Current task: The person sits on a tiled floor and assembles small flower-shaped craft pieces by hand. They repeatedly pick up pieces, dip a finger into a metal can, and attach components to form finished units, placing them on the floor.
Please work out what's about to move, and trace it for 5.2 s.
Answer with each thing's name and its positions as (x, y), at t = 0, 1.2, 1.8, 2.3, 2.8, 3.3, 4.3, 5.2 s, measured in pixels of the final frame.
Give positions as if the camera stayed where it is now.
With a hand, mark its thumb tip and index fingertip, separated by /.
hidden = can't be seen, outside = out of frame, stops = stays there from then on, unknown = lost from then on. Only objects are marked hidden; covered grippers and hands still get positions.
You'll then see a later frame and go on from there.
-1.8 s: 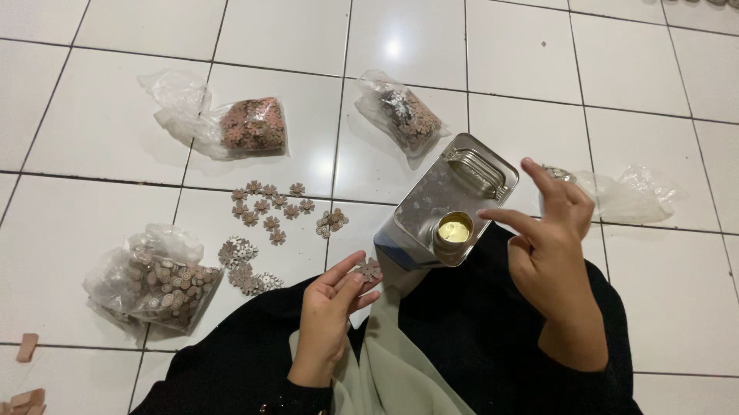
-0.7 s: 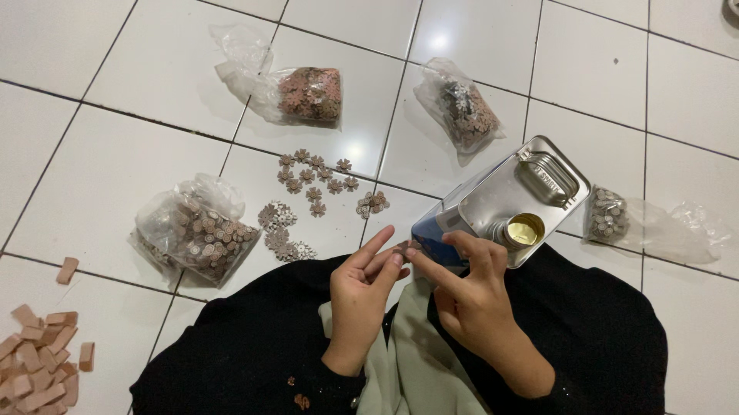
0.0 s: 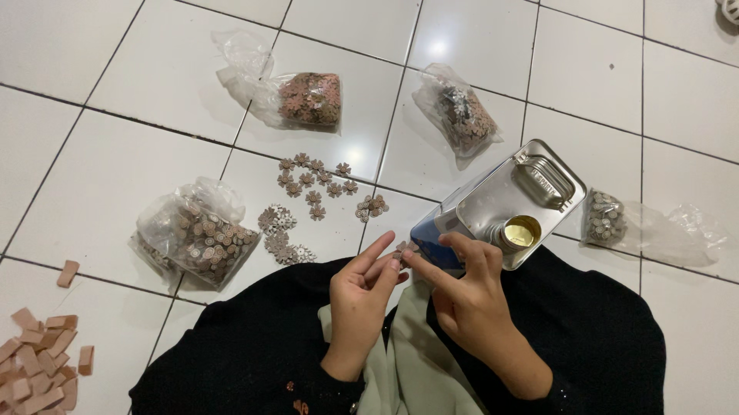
pinkish-brown flower cutout: (405, 250) (315, 225) (331, 221) (342, 224) (346, 226) (341, 229) (340, 223) (269, 176)
small round flower center: hidden hidden (339, 174) (328, 176) (329, 183) (327, 193) (325, 192) hidden
left hand: (395, 261)/(392, 233) (283, 219)/(276, 198) (301, 193)/(294, 174) (319, 195)/(311, 177) (322, 194)/(315, 175) (322, 195)/(310, 177) (323, 194)/(297, 172) (112, 240)/(132, 231)
right hand: (445, 285)/(408, 255) (349, 216)/(351, 188) (349, 181)/(362, 144) (336, 187)/(339, 148) (334, 185)/(344, 149) (371, 178)/(369, 143) (337, 186)/(343, 159) (265, 256)/(253, 215)

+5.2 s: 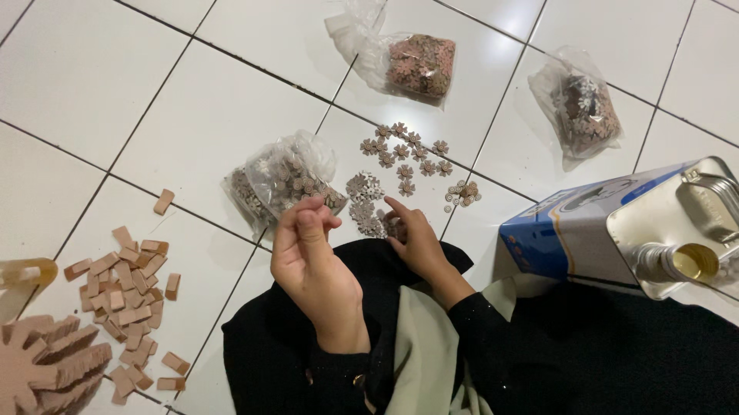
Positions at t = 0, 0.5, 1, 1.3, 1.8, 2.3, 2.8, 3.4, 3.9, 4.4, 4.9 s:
pinkish-brown flower cutout: hidden hidden (409, 232) (395, 219) (497, 229) (540, 239) (541, 241) (555, 242) (575, 258) (580, 257) (583, 255)
left hand: (307, 213)/(320, 205) (317, 205)/(344, 203) (403, 212)/(398, 210) (383, 196)/(384, 187) (500, 232)/(495, 217) (536, 239)/(534, 223) (537, 241)/(534, 225) (550, 242)/(547, 223) (570, 265)/(554, 229) (575, 265)/(561, 227) (577, 267)/(564, 230)
right hand: (387, 240)/(384, 195) (401, 216)/(406, 183) (417, 234)/(421, 192) (415, 235)/(421, 194) outside (738, 290)/outside outside outside (645, 323)/(634, 278) (623, 311)/(605, 269) (617, 310)/(598, 268)

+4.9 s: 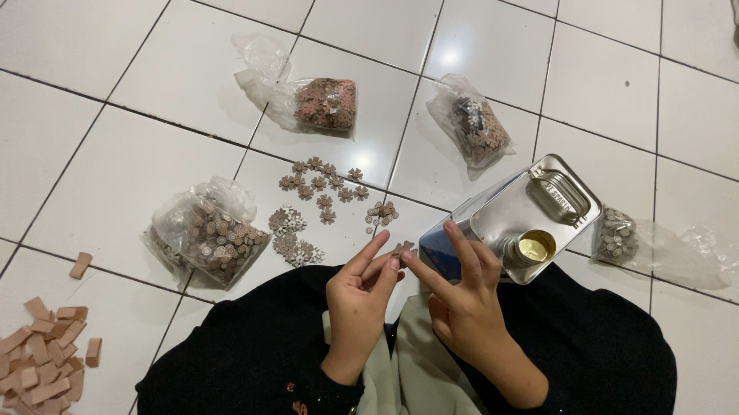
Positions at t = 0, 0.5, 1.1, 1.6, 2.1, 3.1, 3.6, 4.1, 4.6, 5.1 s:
pinkish-brown flower cutout: (403, 251) (403, 252) (362, 231) (344, 201) (355, 199) (353, 197) (345, 203) (346, 206) (357, 208) (297, 169)
small round flower center: hidden hidden hidden hidden (370, 187) (356, 192) (344, 202) (346, 206) (357, 207) hidden
left hand: (395, 262)/(388, 232) (393, 261)/(387, 232) (351, 237)/(341, 213) (333, 205)/(324, 186) (346, 203)/(336, 184) (346, 207)/(336, 187) (341, 203)/(330, 187) (333, 202)/(328, 185) (358, 208)/(337, 181) (175, 218)/(152, 203)
right hand: (442, 295)/(405, 260) (440, 296)/(404, 258) (401, 250)/(390, 226) (362, 217)/(352, 191) (371, 197)/(382, 166) (371, 207)/(361, 181) (394, 201)/(386, 171) (392, 198)/(385, 167) (365, 204)/(367, 177) (290, 176)/(297, 160)

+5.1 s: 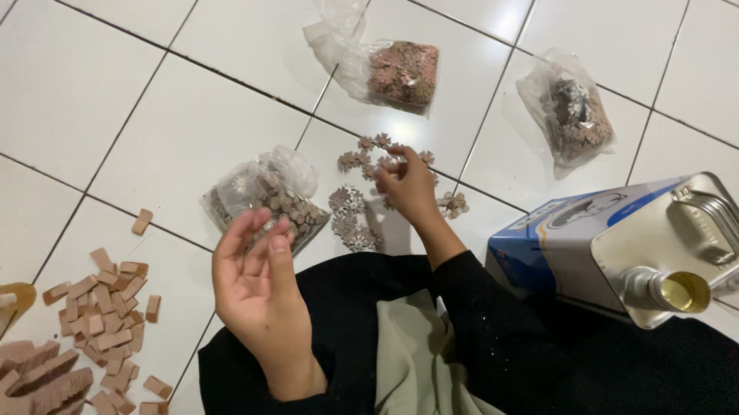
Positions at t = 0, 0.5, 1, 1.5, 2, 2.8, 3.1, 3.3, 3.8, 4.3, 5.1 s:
pinkish-brown flower cutout: hidden hidden (330, 209) (375, 249) (523, 294) (515, 288) (518, 285) (524, 289) stops
left hand: (278, 238)/(250, 215) (233, 272)/(234, 241) (228, 259)/(216, 220) (367, 250)/(367, 238) (515, 293)/(520, 271) (509, 288)/(511, 270) (510, 287)/(511, 263) (517, 290)/(513, 261) (513, 294)/(503, 255) (517, 298)/(509, 259) (516, 303)/(507, 261)
right hand: (378, 173)/(384, 154) (334, 222)/(337, 187) (321, 202)/(331, 169) (384, 248)/(394, 210) outside/(737, 332) outside outside outside (588, 354)/(559, 318) (571, 341)/(543, 303) (567, 338)/(539, 304)

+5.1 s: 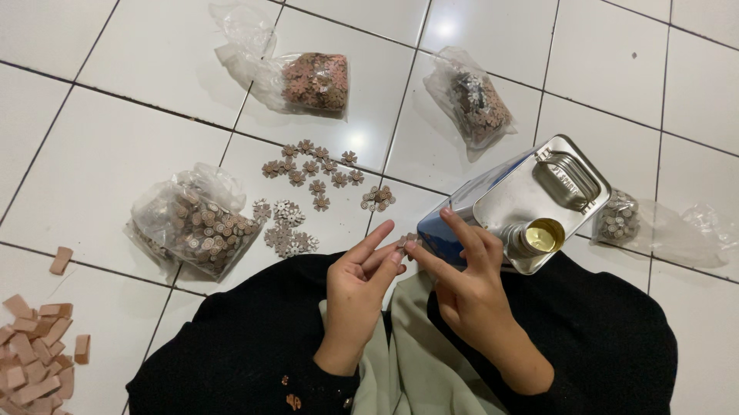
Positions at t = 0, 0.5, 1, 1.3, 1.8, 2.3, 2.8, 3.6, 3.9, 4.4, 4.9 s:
pinkish-brown flower cutout: (408, 246) (400, 251) (322, 207) (327, 193) (342, 186) (346, 187) (346, 186) (337, 196) (349, 195) (352, 195) (355, 196)
small round flower center: hidden hidden hidden hidden (364, 178) (349, 182) (347, 182) (337, 195) (350, 194) hidden hidden
left hand: (397, 255)/(392, 222) (390, 250)/(384, 220) (316, 217)/(304, 193) (316, 201)/(306, 180) (333, 195)/(320, 173) (340, 199)/(327, 176) (339, 199)/(326, 177) (335, 196)/(316, 175) (345, 201)/(327, 177) stops
right hand: (446, 279)/(408, 250) (438, 285)/(419, 261) (377, 217)/(376, 196) (362, 193)/(358, 173) (367, 186)/(382, 154) (356, 194)/(360, 163) (356, 196)/(357, 167) (364, 181)/(364, 152) (361, 187)/(356, 159) (360, 189)/(358, 164) (366, 188)/(360, 166)

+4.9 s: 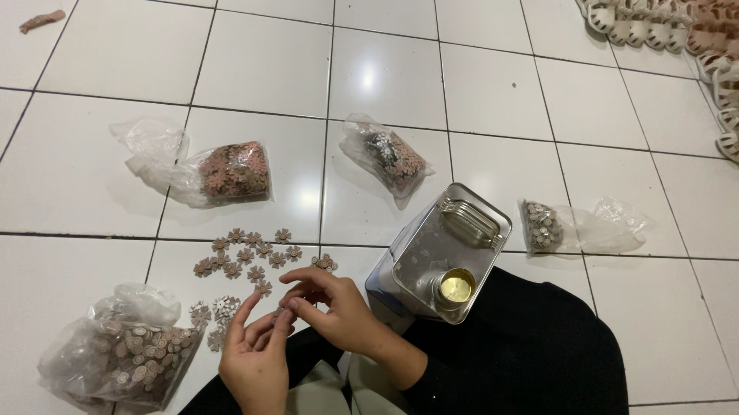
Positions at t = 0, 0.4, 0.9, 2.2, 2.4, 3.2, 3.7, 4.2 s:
pinkish-brown flower cutout: (286, 309) (290, 307) (284, 312) (284, 299) (240, 277) hidden hidden hidden
small round flower center: hidden hidden hidden (284, 299) (241, 277) hidden hidden hidden
pinkish-brown flower cutout: hidden hidden hidden hidden hidden hidden (270, 398) (373, 397)
left hand: (285, 314)/(256, 294) (284, 312)/(256, 295) (292, 312)/(257, 292) (252, 311)/(227, 291) (111, 376)/(88, 359) outside (257, 394)/(261, 376) (368, 405)/(368, 382)
right hand: (292, 303)/(283, 279) (295, 300)/(284, 278) (297, 298)/(288, 275) (291, 287)/(291, 262) (248, 265)/(255, 247) (174, 351)/(170, 315) (265, 394)/(257, 350) (506, 395)/(513, 363)

